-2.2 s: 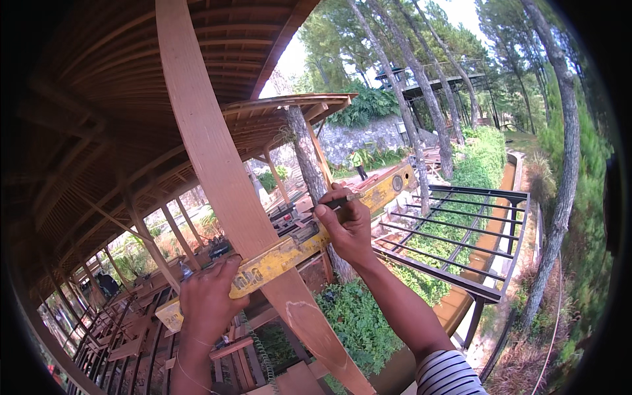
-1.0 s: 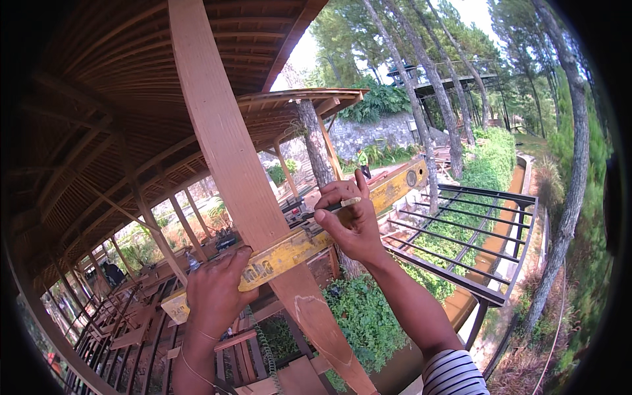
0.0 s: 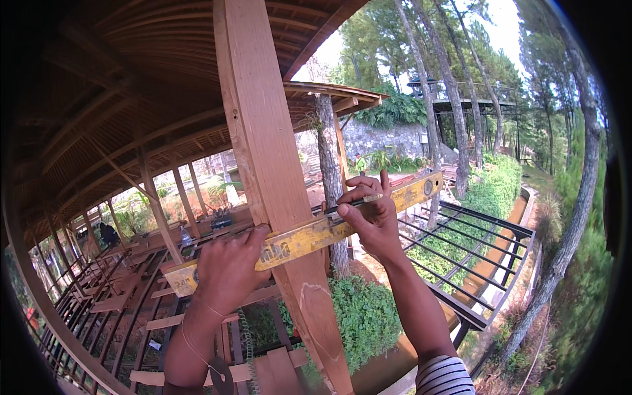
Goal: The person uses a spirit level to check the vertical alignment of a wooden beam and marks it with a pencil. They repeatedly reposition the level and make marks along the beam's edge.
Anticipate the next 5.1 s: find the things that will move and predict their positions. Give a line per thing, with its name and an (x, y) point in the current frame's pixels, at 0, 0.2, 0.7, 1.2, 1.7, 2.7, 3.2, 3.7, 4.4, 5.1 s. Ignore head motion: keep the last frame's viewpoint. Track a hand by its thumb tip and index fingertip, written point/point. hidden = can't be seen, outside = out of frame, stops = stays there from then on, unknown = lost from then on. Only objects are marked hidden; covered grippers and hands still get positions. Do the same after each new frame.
yellow spirit level: (314, 235) (319, 233) (322, 231) (323, 230) (321, 231) (301, 259) (317, 393) outside (236, 347) (257, 316)
dark pencil: (355, 202) (360, 200) (358, 203) (358, 202) (353, 202) (446, 291) outside hidden hidden hidden
left hand: (262, 273)/(263, 231) (264, 271)/(262, 230) (263, 273)/(262, 230) (264, 271)/(262, 231) (261, 270)/(261, 229) (218, 303)/(224, 268) outside outside (244, 366)/(233, 358) (250, 297)/(262, 297)
right hand: (337, 211)/(341, 206) (343, 207)/(345, 200) (354, 203)/(345, 201) (354, 202)/(345, 200) (342, 206)/(341, 202) (471, 281)/(458, 279) outside/(345, 392) outside/(310, 380) (372, 307)/(406, 290) (347, 312)/(376, 297)

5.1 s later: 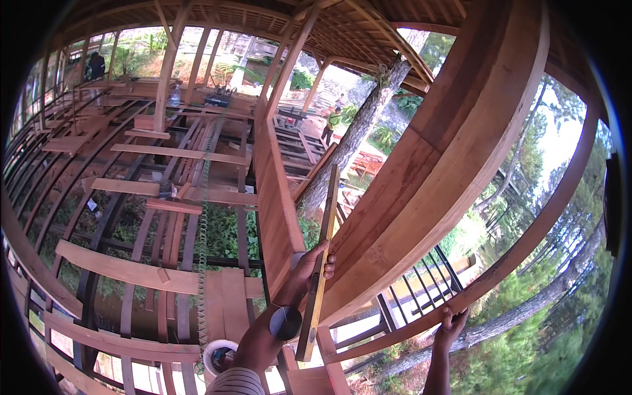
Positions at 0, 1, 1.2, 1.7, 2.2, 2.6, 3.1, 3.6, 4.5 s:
yellow spirit level: (320, 267) (180, 360) (160, 344) (142, 348) (161, 366) (158, 362) (163, 364) (173, 371) (166, 386)
left hand: (325, 241)/(335, 246) (168, 358)/(187, 342) (174, 372)/(183, 355) (195, 388)/(190, 371) (217, 390)/(212, 385) (211, 386)/(205, 381) (216, 390)/(208, 386) (220, 394)/(211, 390) outside/(206, 394)
right hand: (448, 307)/(459, 300) (447, 311)/(458, 301) (444, 306)/(458, 298) (442, 303)/(457, 296) (441, 332)/(442, 320) (444, 355)/(472, 329) (437, 356)/(455, 333) (451, 360)/(470, 336) (437, 364)/(444, 337)

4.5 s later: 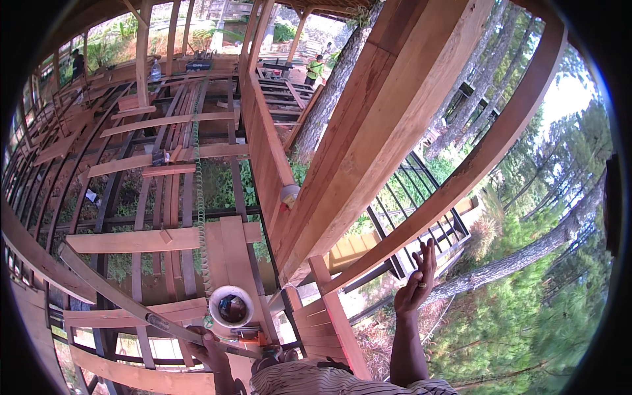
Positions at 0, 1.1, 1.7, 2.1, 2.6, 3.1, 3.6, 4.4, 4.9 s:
yellow spirit level: (158, 322) (252, 275) (81, 287) hidden hidden (51, 344) (333, 259) (463, 133) (447, 132)
dark pencil: (419, 265) hidden (433, 220) (469, 241) (470, 233) (462, 283) (463, 285) (516, 159) (502, 146)
left hand: (205, 333)/(196, 328) (271, 305)/(249, 293) (113, 336)/(91, 323) (102, 336)/(62, 325) (118, 342)/(75, 341) (124, 370)/(104, 348) (309, 288)/(304, 245) (451, 150)/(476, 120) (444, 153)/(475, 123)
right hand: (422, 274)/(428, 244) (361, 307)/(357, 291) (347, 264)/(495, 159) (456, 227)/(526, 189) (438, 257)/(535, 276) (444, 276)/(462, 223) (464, 269)/(460, 255) (513, 150)/(511, 142) (494, 140)/(490, 140)

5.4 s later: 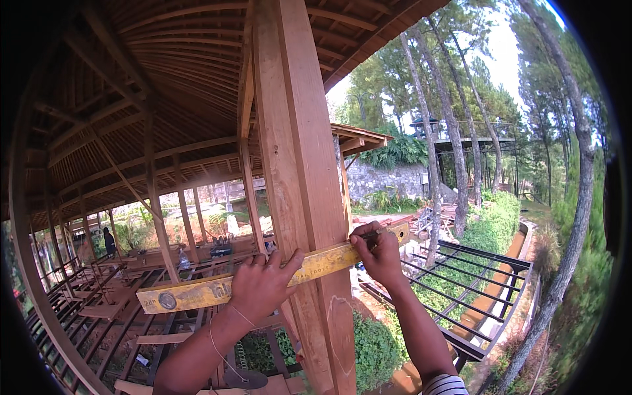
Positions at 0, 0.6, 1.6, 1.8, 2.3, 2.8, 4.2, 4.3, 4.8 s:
yellow spirit level: (276, 275) (276, 275) (277, 275) (277, 275) (274, 276) (277, 274) outside outside outside
dark pencil: (369, 235) (370, 237) (357, 230) (359, 230) (376, 221) (363, 230) (399, 392) (400, 391) hidden
left hand: (292, 289)/(298, 253) (293, 288)/(298, 252) (293, 288)/(299, 254) (293, 288)/(298, 254) (291, 289)/(297, 254) (293, 288)/(299, 254) outside outside outside
right hand: (353, 237)/(357, 236) (354, 239)/(358, 238) (342, 235)/(344, 236) (346, 232)/(349, 233) (365, 220)/(365, 223) (346, 233)/(347, 234) (390, 383)/(388, 380) (391, 384)/(387, 383) outside

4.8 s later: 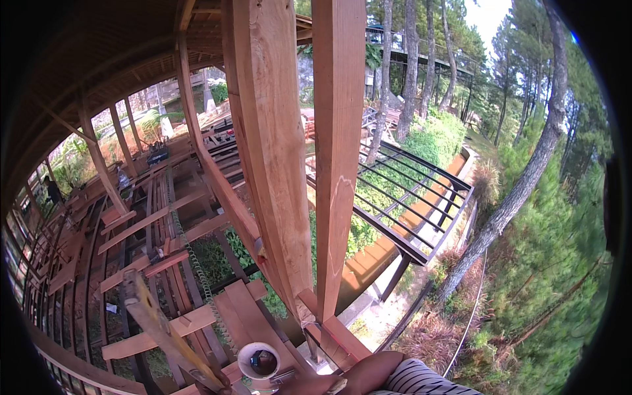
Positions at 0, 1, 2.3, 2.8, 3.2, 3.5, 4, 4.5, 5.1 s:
yellow spirit level: (193, 360) (276, 219) (326, 238) (347, 224) (351, 197) (359, 199) (302, 241) (289, 258) (285, 297)
dark pencil: hidden hidden hidden (428, 344) (440, 359) (399, 312) hidden hidden hidden
left hand: (233, 380)/(213, 361) (316, 272)/(303, 234) (317, 205)/(309, 201) (377, 221)/(343, 187) (376, 232)/(353, 202) (376, 233)/(349, 202) (358, 256)/(325, 232) (340, 264)/(308, 258) (330, 289)/(291, 282)
right hand: outside (340, 331)/(346, 328) (356, 350)/(358, 354) (432, 336)/(429, 339) (446, 344)/(441, 349) (399, 303)/(397, 307) (325, 235)/(312, 247) (319, 258)/(311, 265) (321, 255)/(305, 247)

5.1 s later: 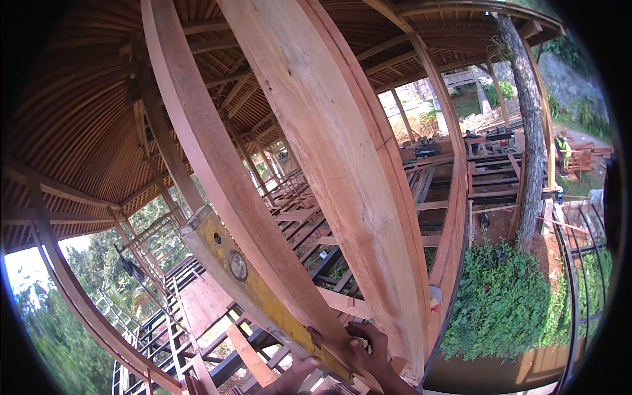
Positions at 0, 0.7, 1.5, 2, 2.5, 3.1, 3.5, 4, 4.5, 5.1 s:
yellow spirit level: (286, 331) (357, 344) (297, 318) (257, 311) (258, 311) (262, 312) (267, 315) (286, 313) (281, 316) (293, 317)
left hand: (321, 363)/(314, 333) (332, 374)/(334, 338) (269, 351)/(254, 308) (247, 342)/(223, 287) (288, 268)/(271, 260) (285, 272)/(272, 262) (283, 271)/(274, 261) (292, 272)/(284, 263) (293, 273)/(278, 256) (305, 273)/(285, 266)
right hand: (348, 341)/(352, 326) (390, 307)/(397, 294) (379, 253)/(357, 247) (357, 206)/(340, 208) (357, 202)/(339, 203) (359, 205)/(339, 207) (361, 205)/(341, 207) (365, 203)/(348, 206) (362, 200)/(344, 203) (366, 202)/(349, 206)

